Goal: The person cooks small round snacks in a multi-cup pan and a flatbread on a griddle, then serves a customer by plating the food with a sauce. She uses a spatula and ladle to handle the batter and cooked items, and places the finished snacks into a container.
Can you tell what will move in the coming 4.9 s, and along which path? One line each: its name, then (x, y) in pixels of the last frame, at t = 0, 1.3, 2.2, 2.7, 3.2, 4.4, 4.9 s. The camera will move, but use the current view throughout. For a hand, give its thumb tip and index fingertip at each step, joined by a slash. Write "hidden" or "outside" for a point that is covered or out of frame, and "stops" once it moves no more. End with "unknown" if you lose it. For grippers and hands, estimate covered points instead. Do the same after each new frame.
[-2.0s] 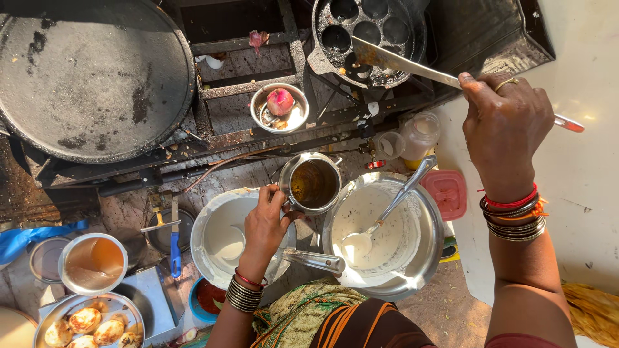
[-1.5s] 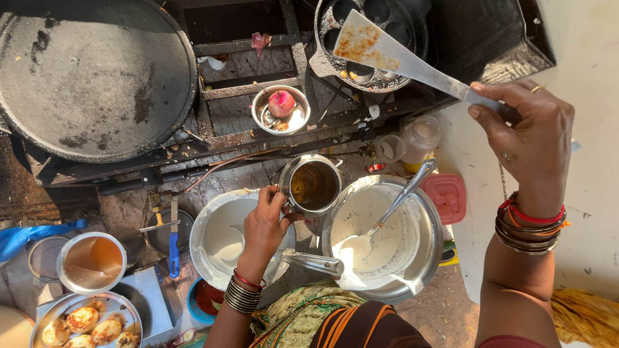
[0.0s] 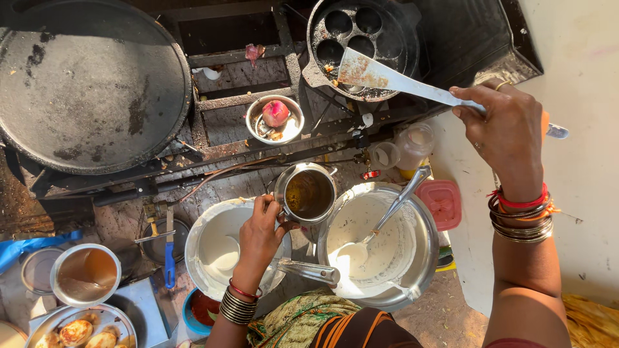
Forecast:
flat steel spatula: (443, 96) (417, 102) (412, 101) (411, 101) (411, 99) (421, 159) (330, 188)
right hand: (456, 107)/(456, 90) (429, 118)/(430, 97) (431, 122)/(433, 99) (431, 121)/(432, 99) (428, 116)/(430, 96) (438, 169)/(434, 151) (330, 201)/(330, 196)

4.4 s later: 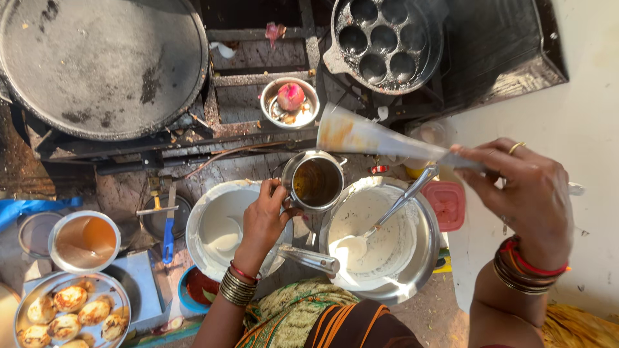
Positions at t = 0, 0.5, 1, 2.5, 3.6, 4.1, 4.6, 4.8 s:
flat steel spatula: (440, 157) (339, 179) (382, 182) (508, 78) (452, 178) (406, 170) (266, 227) (251, 224)
left hand: (300, 212)/(285, 194) (296, 210)/(283, 194) (296, 210)/(283, 194) (302, 207)/(286, 195) (304, 205)/(290, 189) (266, 200)/(254, 185) (170, 228)/(160, 232) (197, 218)/(187, 222)
right hand: (457, 168)/(454, 150) (339, 192)/(339, 187) (397, 186)/(386, 178) (528, 104)/(532, 93) (465, 182)/(467, 175) (433, 201)/(435, 185) (287, 256)/(275, 233) (276, 257)/(261, 231)

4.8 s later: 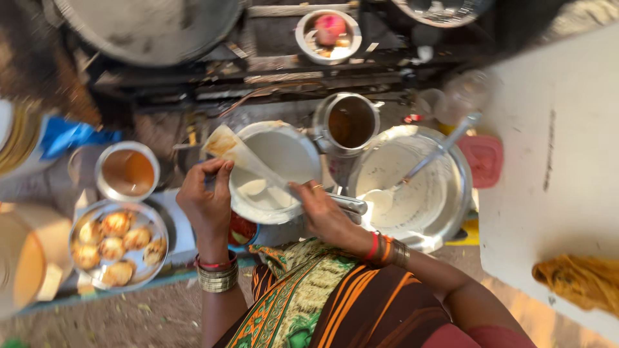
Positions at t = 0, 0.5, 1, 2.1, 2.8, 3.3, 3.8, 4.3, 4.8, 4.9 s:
flat steel spatula: (279, 181) (272, 183) (269, 183) (265, 170) stops
steel batter ladle: (421, 165) (416, 171) (412, 173) (417, 202) (419, 191) (404, 184) (420, 210) (433, 185) (436, 205) (419, 206)
left hand: (229, 164)/(219, 167) (286, 161)/(272, 178) (295, 164)/(286, 176) (342, 211)/(323, 212) (338, 210)/(325, 196) (339, 199)/(327, 189) (337, 198)/(335, 193) (360, 201)/(355, 193) stops
right hand: (304, 211)/(290, 184) (406, 115)/(423, 119) (397, 120)/(415, 115) (427, 215)/(431, 205) (414, 187)/(416, 185) (404, 201)/(407, 201) (426, 220)/(425, 221) (454, 212)/(448, 193) (438, 210)/(438, 205) (423, 211)/(422, 204)

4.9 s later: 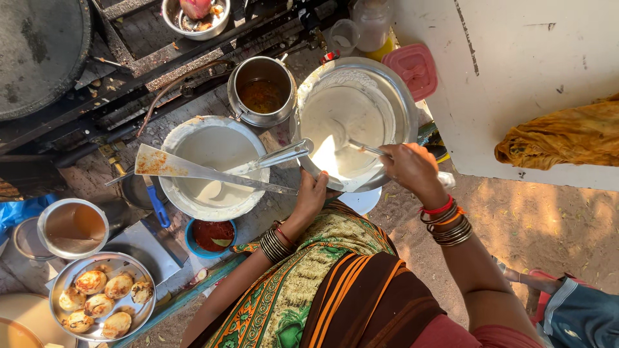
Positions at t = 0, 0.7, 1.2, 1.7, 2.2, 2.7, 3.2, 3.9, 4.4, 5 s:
steel batter ladle: (382, 154) (377, 142) (373, 138) (360, 109) (357, 13) outside outside outside outside outside
left hand: (325, 172)/(319, 167) (308, 187)/(308, 191) (312, 166)/(295, 149) (294, 167)/(285, 160) (260, 127)/(232, 108) (283, 111)/(226, 72) (284, 111)/(233, 73) stops
right hand: (384, 158)/(382, 151) (400, 153)/(395, 148) (396, 149)/(390, 145) (381, 119)/(375, 118) (393, 34)/(384, 31) outside outside outside outside outside

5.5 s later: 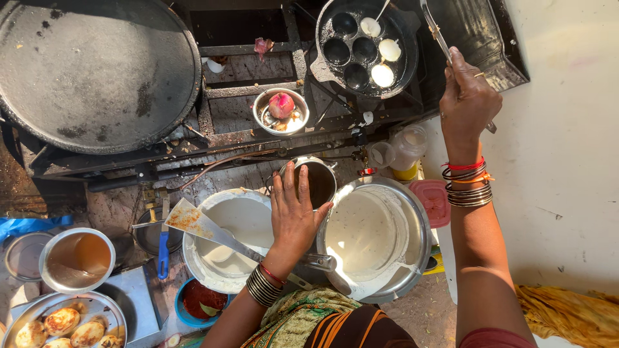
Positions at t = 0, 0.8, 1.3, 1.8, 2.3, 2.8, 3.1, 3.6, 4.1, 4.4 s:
steel batter ladle: (440, 39) (465, 137) (406, 241) (386, 255) (392, 217) (424, 121) (431, 77) (435, 72) (422, 68) (412, 54)
right hand: (450, 68)/(453, 47) (488, 175)/(490, 158) (410, 249)/(410, 238) (399, 272)/(397, 259) (411, 240)/(408, 228) (448, 152)/(442, 139) (450, 104)/(449, 93) (447, 97)/(453, 81) (440, 95)/(436, 85) (422, 79)/(428, 58)

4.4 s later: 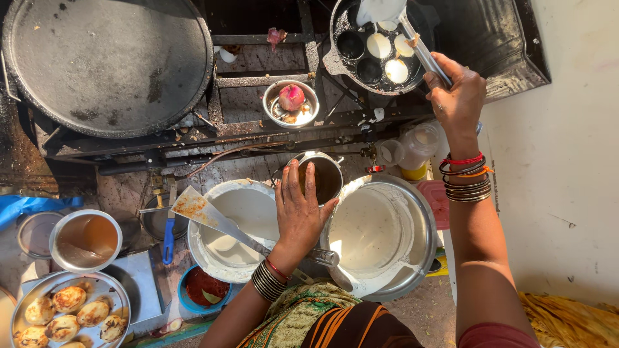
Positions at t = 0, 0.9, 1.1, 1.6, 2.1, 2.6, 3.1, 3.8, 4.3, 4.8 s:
steel batter ladle: (419, 46) (437, 66) (451, 152) (405, 242) (389, 255) (395, 209) (421, 106) (423, 91) (408, 81) (411, 62)
left hand: (338, 201)/(310, 164) (338, 199)/(311, 163) (335, 193)/(309, 158) (333, 188)/(304, 154) (331, 191)/(302, 157) (333, 188)/(305, 155) (332, 196)/(303, 162) (335, 200)/(306, 163) stops
right hand: (428, 73)/(434, 52) (452, 99)/(446, 85) (476, 183)/(473, 167) (407, 254)/(404, 238) (407, 273)/(405, 263) (416, 232)/(411, 222) (446, 138)/(442, 127) (437, 117)/(445, 102) (425, 110)/(427, 95) (420, 92)/(429, 73)

